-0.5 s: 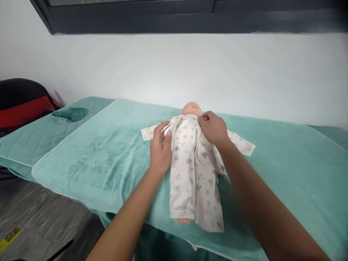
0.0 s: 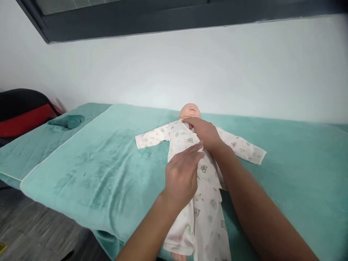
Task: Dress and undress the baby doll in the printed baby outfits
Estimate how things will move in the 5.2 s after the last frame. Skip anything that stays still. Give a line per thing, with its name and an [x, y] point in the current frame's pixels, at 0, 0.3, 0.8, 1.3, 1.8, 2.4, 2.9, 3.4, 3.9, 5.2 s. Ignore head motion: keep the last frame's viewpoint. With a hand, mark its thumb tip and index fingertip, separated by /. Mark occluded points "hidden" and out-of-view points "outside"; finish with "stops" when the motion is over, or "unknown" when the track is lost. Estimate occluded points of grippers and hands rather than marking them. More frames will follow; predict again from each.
left hand: [193, 162]/[205, 156] [197, 173]/[214, 172] [189, 171]/[197, 172] [192, 118]/[196, 119] [193, 115]/[193, 116] [192, 117]/[193, 118] [193, 114]/[193, 118] [191, 117]/[192, 115] [188, 119]/[191, 117] [192, 126]/[194, 130]
right hand: [189, 132]/[182, 123] [192, 124]/[186, 121] [192, 123]/[200, 122] [203, 117]/[205, 123] [197, 118]/[197, 119] [198, 117]/[197, 118] [194, 119]/[190, 121] [193, 122]/[191, 123] [197, 122]/[196, 120] [194, 128]/[197, 130]

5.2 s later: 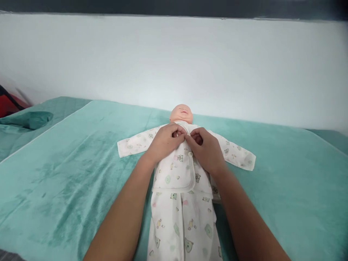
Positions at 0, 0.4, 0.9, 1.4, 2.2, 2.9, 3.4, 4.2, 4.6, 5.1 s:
left hand: [185, 135]/[186, 139] [190, 135]/[186, 140] [189, 132]/[187, 140] [191, 133]/[185, 140] [186, 137]/[185, 134] [187, 158]/[184, 158] [190, 157]/[189, 157] [192, 153]/[189, 153] stops
right hand: [187, 136]/[190, 139] [194, 136]/[192, 138] [195, 135]/[193, 135] [191, 139]/[190, 135] [194, 136]/[194, 136] [188, 162]/[196, 162] [192, 154]/[201, 166] [191, 148]/[197, 162] [193, 149]/[195, 157] [185, 160]/[193, 154]

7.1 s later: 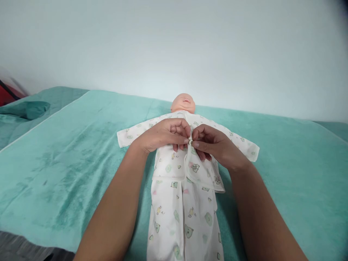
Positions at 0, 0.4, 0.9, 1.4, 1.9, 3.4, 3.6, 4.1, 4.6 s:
printed button-up baby shirt: [186, 149] [187, 149] [188, 151] [191, 182] [185, 188] [188, 151] [188, 150] [193, 158] [193, 158]
left hand: [189, 143]/[189, 139] [191, 140]/[191, 138] [194, 136]/[190, 137] [155, 181]/[165, 175] [153, 186]/[165, 173] [122, 142]/[126, 133] [116, 139]/[120, 131] [117, 160]/[122, 143] outside
right hand: [191, 143]/[195, 142] [190, 150]/[196, 143] [193, 143]/[198, 144] [194, 188]/[196, 173] [207, 188]/[201, 177] [241, 151]/[241, 149] [249, 145]/[245, 145] [247, 166]/[243, 159] outside

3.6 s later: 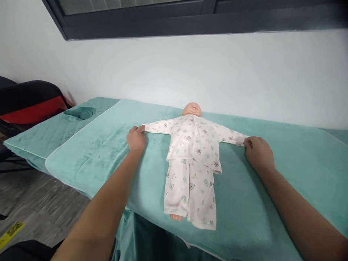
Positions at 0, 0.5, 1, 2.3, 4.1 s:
printed baby pants: [190, 191] [190, 191] [190, 191] [191, 187] [191, 179]
left hand: [142, 133]/[144, 127] [143, 146]/[147, 135] [166, 215]/[171, 202] [173, 222]/[181, 217] [186, 137]/[183, 129]
right hand: [246, 143]/[245, 143] [242, 157]/[239, 152] [210, 227]/[214, 216] [203, 225]/[205, 224] [210, 145]/[210, 135]

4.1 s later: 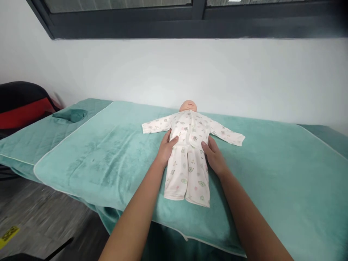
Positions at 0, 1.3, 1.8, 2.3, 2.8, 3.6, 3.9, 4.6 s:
white baby garment with teal print: hidden hidden hidden [161, 259] [199, 166] [258, 163] stops
right hand: [203, 143]/[203, 134] [218, 205]/[218, 180] [220, 213]/[216, 196] outside [222, 160]/[205, 149] [196, 114]/[194, 110] [192, 114]/[190, 112] [192, 113]/[192, 113]

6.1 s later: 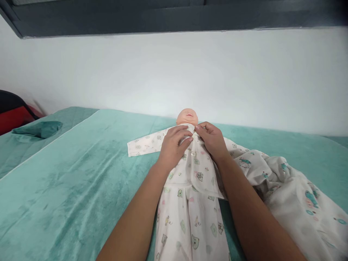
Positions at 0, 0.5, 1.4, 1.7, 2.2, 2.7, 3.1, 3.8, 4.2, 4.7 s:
printed button-up baby shirt: [191, 159] [192, 159] [191, 159] [191, 160] [191, 159] [188, 161] [186, 160] [185, 151] [178, 150] [182, 147]
left hand: [191, 138]/[193, 138] [193, 138]/[193, 138] [190, 135]/[192, 136] [193, 138]/[193, 137] [188, 138]/[193, 138] [192, 156]/[196, 156] [193, 154]/[192, 157] [161, 143]/[161, 138] [145, 158]/[155, 155] [167, 133]/[169, 128]
right hand: [195, 127]/[196, 133] [193, 132]/[193, 132] [194, 130]/[193, 131] [193, 131]/[193, 132] [199, 127]/[195, 130] [191, 146]/[198, 151] [193, 145]/[194, 148] [208, 140]/[212, 137] [225, 155]/[228, 152] [200, 139]/[205, 137]

